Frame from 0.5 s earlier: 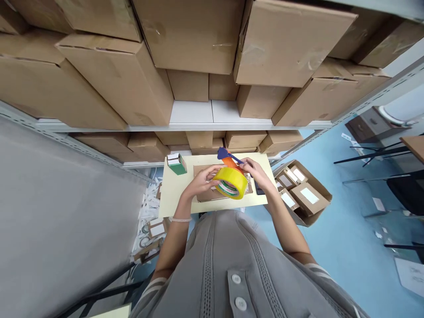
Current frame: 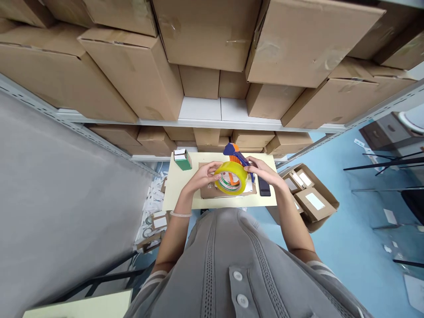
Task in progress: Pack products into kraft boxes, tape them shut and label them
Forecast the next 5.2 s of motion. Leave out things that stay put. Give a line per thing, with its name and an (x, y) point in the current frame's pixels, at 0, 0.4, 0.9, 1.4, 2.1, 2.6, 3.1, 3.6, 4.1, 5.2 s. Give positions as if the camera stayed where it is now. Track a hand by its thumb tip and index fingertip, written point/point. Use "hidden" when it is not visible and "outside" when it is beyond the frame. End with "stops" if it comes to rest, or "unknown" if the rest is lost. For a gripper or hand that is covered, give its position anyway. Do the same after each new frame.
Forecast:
blue and orange tape dispenser with yellow tape roll: (233, 172) (233, 172) (234, 177) (241, 174) (248, 169) (265, 155) (255, 165) (257, 173) (266, 175) (241, 176)
flat kraft box with white labels: (224, 188) (224, 188) (224, 188) (224, 188) (224, 188) (224, 188) (224, 183) (233, 182) (237, 184) (215, 187)
left hand: (224, 176)/(226, 165) (226, 173)/(226, 164) (229, 179)/(232, 166) (237, 172)/(237, 161) (239, 161)/(239, 154) (212, 172)/(213, 163) (221, 169)/(219, 160) (217, 181)/(215, 171) (223, 179)/(215, 174) (214, 179)/(214, 169)
right hand: (243, 169)/(244, 168) (240, 169)/(235, 159) (245, 175)/(235, 178) (255, 158)/(237, 176) (262, 148)/(247, 169) (280, 138)/(259, 160) (255, 162)/(257, 169) (251, 173)/(262, 180) (263, 172)/(268, 178) (242, 160)/(246, 175)

